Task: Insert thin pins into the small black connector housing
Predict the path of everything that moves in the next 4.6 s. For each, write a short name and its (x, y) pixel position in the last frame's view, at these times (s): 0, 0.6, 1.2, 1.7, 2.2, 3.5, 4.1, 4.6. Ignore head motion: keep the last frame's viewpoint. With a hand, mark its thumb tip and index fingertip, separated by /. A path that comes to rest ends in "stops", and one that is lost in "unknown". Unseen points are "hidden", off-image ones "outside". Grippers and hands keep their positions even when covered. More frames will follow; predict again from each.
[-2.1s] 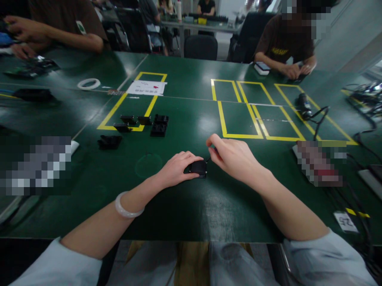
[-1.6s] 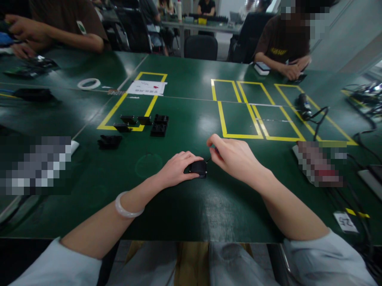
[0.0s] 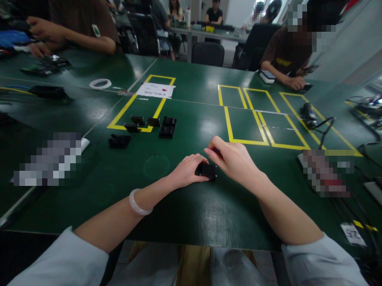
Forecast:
small black connector housing: (207, 172) (207, 170) (208, 170) (208, 170) (206, 170) (203, 165) stops
small thin screwdriver: (214, 151) (212, 152) (212, 152) (212, 152) (207, 153) (202, 145) (202, 145) (201, 148)
left hand: (209, 179)/(209, 163) (210, 178)/(211, 162) (211, 178)/(211, 161) (208, 178)/(209, 163) (208, 178)/(209, 162) (206, 172)/(205, 158) stops
right hand: (207, 150)/(210, 152) (206, 149)/(210, 151) (206, 150)/(209, 150) (205, 149)/(210, 149) (201, 149)/(207, 150) (196, 140)/(202, 142) (195, 141)/(200, 142) (198, 141)/(198, 142)

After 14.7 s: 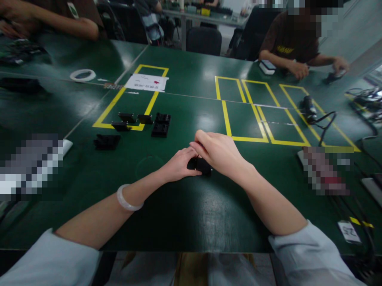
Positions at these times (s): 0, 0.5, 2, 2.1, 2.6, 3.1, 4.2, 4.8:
right hand: (192, 143)/(198, 145) (198, 141)/(198, 142) (193, 144)/(197, 143) (197, 142)/(197, 143) (198, 141)/(198, 143) (194, 143)/(197, 140) (196, 142)/(199, 141) (199, 141)/(199, 141)

